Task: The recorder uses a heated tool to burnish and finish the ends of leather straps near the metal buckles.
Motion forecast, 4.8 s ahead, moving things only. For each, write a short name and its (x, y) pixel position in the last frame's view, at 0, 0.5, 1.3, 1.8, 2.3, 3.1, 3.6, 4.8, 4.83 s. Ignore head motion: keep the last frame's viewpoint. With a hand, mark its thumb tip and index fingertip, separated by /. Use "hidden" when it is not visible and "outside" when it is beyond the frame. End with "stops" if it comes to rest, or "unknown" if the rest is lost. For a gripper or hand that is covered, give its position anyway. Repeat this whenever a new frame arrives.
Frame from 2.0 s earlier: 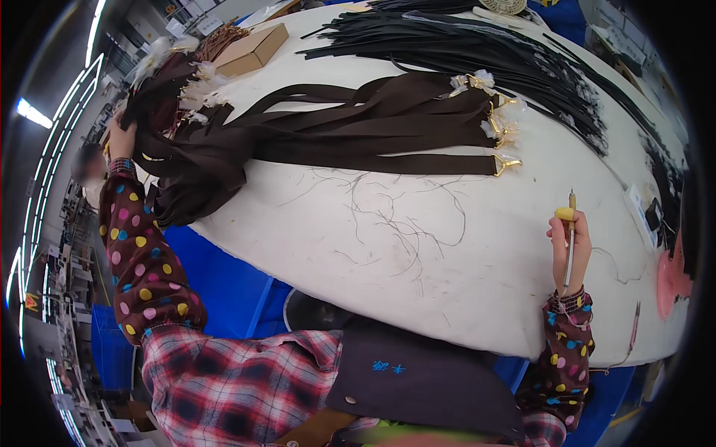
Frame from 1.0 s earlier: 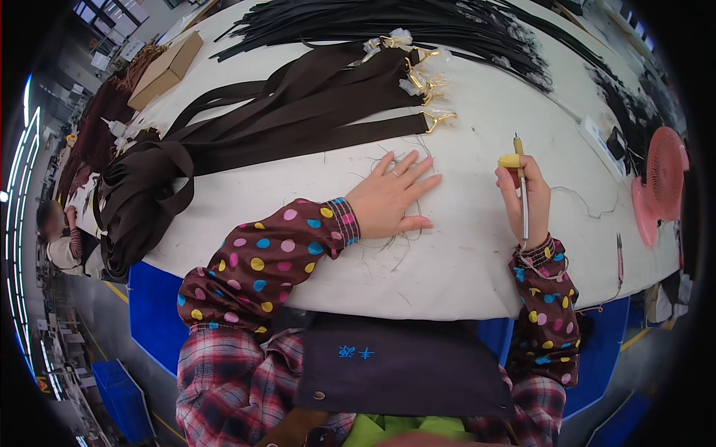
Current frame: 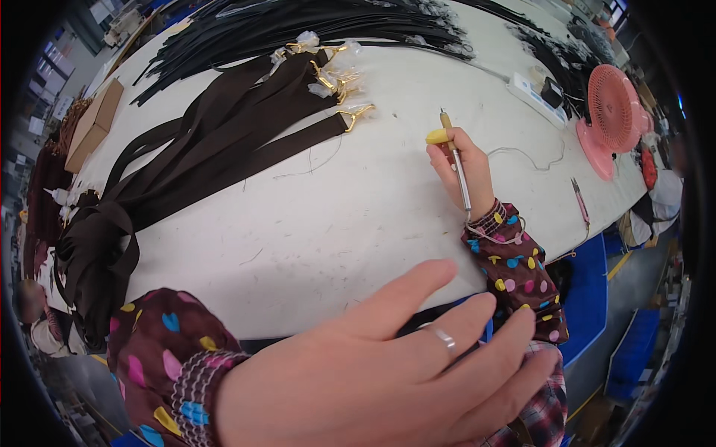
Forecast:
heated pen tool with metal handle: (458, 163) (462, 167) (456, 165) (409, 175) (386, 188) (450, 180) (459, 212) (472, 228) (473, 229)
bundle of brown straps with gold clasps: (196, 156) (196, 156) (196, 156) (196, 156) (235, 127) (187, 99) (169, 149) (150, 163) (150, 165)
brown strap with gold clasp: (280, 149) (280, 149) (258, 219) (264, 207) (268, 203) (275, 192) (288, 227) (296, 231) (296, 232)
left hand: (413, 417)/(521, 384) (346, 168)/(373, 145) (366, 212)/(364, 189) (252, 73)/(245, 54) (274, 94)/(253, 81) (219, 41)/(226, 33) (330, 175)/(333, 120) (333, 104)/(325, 89) (339, 114)/(332, 95)
right hand: (435, 147)/(438, 141) (435, 153)/(438, 146) (419, 167)/(423, 139) (373, 196)/(382, 158) (357, 200)/(354, 177) (403, 188)/(423, 163) (416, 225)/(433, 204) (432, 240)/(448, 223) (433, 240)/(450, 223)

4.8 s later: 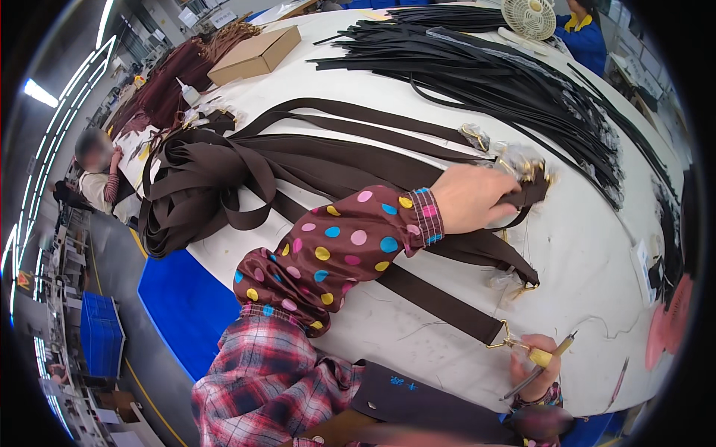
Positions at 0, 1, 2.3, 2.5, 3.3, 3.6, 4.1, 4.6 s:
heated pen tool with metal handle: (541, 365) (539, 364) (532, 314) (533, 313) (532, 319) (527, 310) (529, 313) (515, 340)
bundle of brown straps with gold clasps: (336, 162) (328, 177) (386, 146) (408, 158) (422, 174) stops
brown strap with gold clasp: (420, 293) (407, 293) (443, 264) (439, 275) (447, 281) (452, 275) (452, 274) (445, 290)
brown strap with gold clasp: hidden (437, 234) (437, 234) (437, 234) (437, 234) (437, 234) (437, 234) (460, 252)
left hand: (509, 216)/(510, 193) (276, 194)/(271, 192) (482, 182)/(467, 170) (475, 216)/(478, 188) (474, 224)/(474, 215) (492, 255)/(505, 249) (522, 202)/(510, 192) (501, 263)/(499, 249)
right hand: (509, 356)/(531, 353) (508, 354)/(530, 349) (513, 308)/(527, 295) (515, 309)/(526, 295) (505, 317)/(523, 302) (508, 306)/(521, 294) (512, 307)/(525, 301) (506, 336)/(507, 329)

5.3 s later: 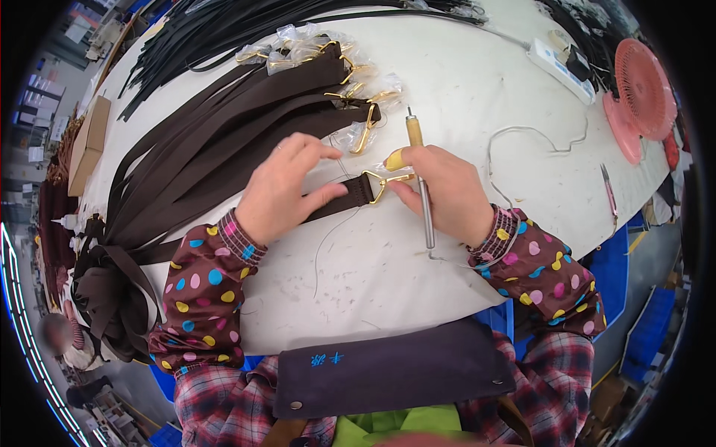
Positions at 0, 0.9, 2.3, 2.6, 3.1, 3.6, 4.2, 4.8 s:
heated pen tool with metal handle: (422, 179) (440, 165) (418, 162) (417, 163) (419, 164) (418, 166) (421, 156) (415, 160)
left hand: (340, 188)/(335, 159) (351, 212)/(343, 202) (355, 205)/(344, 198) (355, 205)/(344, 198) (346, 210)/(345, 199) (349, 202)/(344, 196) (343, 174)/(335, 176) (342, 169)/(337, 172)
right hand: (399, 183)/(400, 165) (387, 177)/(374, 154) (369, 187)/(392, 177) (369, 188)/(392, 178) (370, 189)/(389, 179) (369, 191)/(389, 180) (371, 170)/(389, 163) (368, 177)/(389, 165)

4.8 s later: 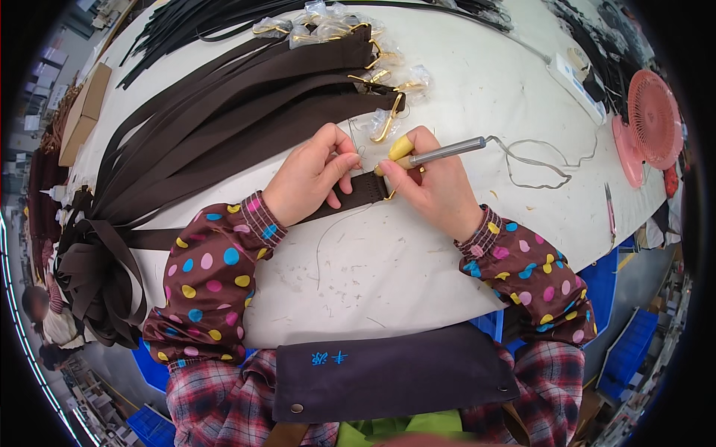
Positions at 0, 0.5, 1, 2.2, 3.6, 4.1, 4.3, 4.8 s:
heated pen tool with metal handle: (432, 155) (430, 154) (428, 153) (446, 152) (429, 165) (425, 168) (424, 168) (445, 179)
left hand: (354, 156)/(349, 158) (356, 155)/(349, 156) (347, 172)/(349, 160) (351, 188)/(328, 165) (344, 179)/(337, 170) (346, 180)/(339, 170) unknown
right hand: (382, 167)/(404, 157) (382, 166)/(403, 156) (377, 163)/(395, 154) (393, 159)/(408, 150) (376, 177)/(395, 163) (374, 183)/(390, 165) (374, 182)/(391, 166) (391, 188)/(406, 174)

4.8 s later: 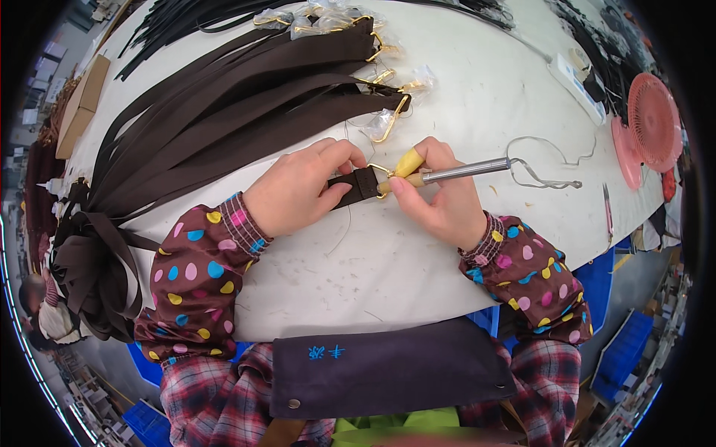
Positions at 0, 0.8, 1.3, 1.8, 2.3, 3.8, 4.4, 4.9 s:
heated pen tool with metal handle: (445, 174) (437, 166) (434, 167) (427, 156) (425, 156) (434, 160) (429, 157) (437, 154)
left hand: (347, 188)/(356, 163) (361, 185)/(360, 182) (361, 184)/(360, 178) (349, 166)/(344, 166) (351, 165)/(345, 164) (343, 136)/(338, 141) (344, 137)/(339, 142) (349, 170)/(349, 152)
right hand: (391, 183)/(407, 169) (385, 182)/(400, 171) (384, 183)/(399, 170) (375, 167)/(394, 159) (373, 168)/(391, 158) (383, 169)/(400, 161) (379, 164)/(396, 158) (386, 162)/(401, 154)

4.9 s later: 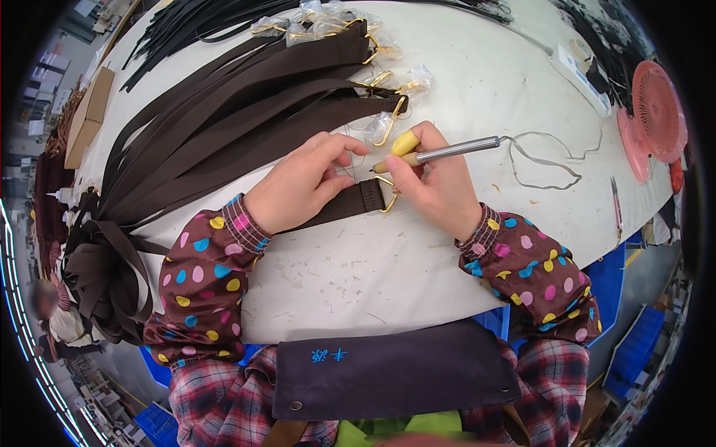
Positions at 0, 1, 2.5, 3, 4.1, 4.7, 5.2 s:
heated pen tool with metal handle: (436, 153) (433, 158) (436, 192) (441, 203) (416, 146) (476, 166) (464, 172)
bundle of brown straps with gold clasps: (210, 123) (210, 123) (210, 123) (210, 123) (210, 123) (210, 123) (172, 128)
brown strap with gold clasp: (318, 210) (319, 210) (313, 221) (313, 225) (310, 233) stops
brown strap with gold clasp: (321, 115) (321, 115) (321, 115) (321, 115) (329, 123) (343, 179) (325, 179)
brown strap with gold clasp: hidden hidden (312, 93) (312, 93) (308, 111) (309, 148) (299, 170)
left hand: (349, 173)/(348, 155) (343, 149)/(337, 154) (279, 145)/(283, 130) (300, 125)/(296, 124) (321, 134)/(313, 113) (341, 166)/(342, 147) (334, 63)/(326, 52)
right hand: (385, 164)/(399, 155) (382, 172)/(396, 161) (410, 178)/(402, 170) (409, 197)/(408, 185) (398, 152)/(396, 139) (440, 177)/(450, 148) (450, 173)/(443, 161)

